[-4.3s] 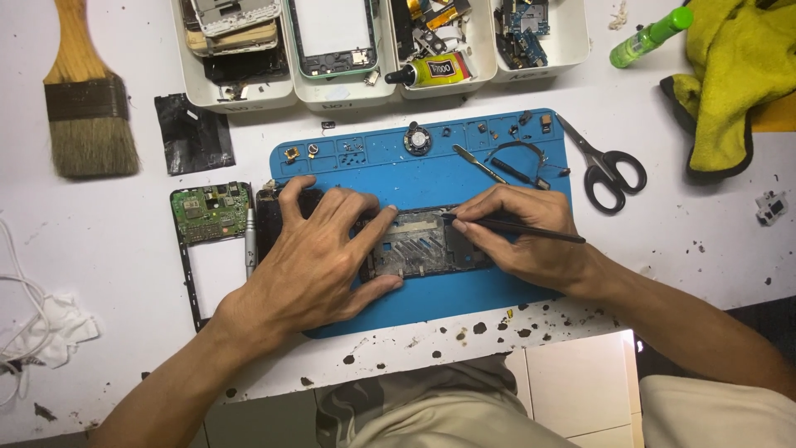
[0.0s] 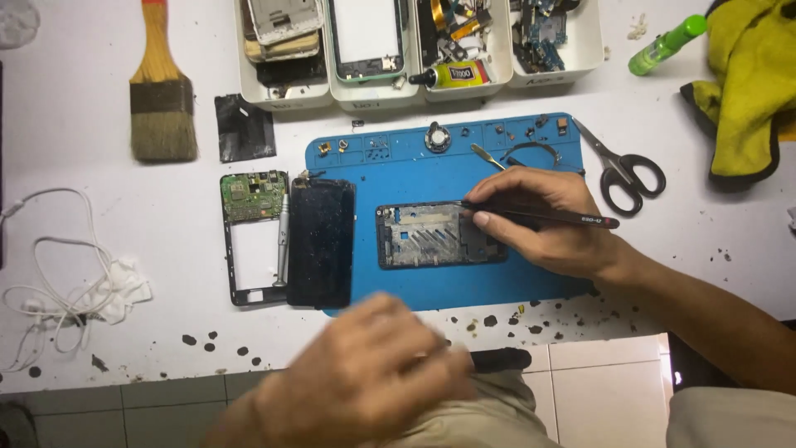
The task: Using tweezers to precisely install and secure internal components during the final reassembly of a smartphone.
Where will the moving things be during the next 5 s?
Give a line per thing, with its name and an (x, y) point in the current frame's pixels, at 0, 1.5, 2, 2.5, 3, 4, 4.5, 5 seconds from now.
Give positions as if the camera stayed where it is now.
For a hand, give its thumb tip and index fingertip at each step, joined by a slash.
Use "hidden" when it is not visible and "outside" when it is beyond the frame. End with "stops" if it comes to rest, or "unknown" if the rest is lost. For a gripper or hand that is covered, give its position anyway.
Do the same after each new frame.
black tweezers: (539, 214) (521, 211) stops
left hand: (471, 388)/(454, 364) (404, 260)/(396, 198) stops
right hand: (475, 215)/(470, 200) (461, 207)/(469, 199) stops

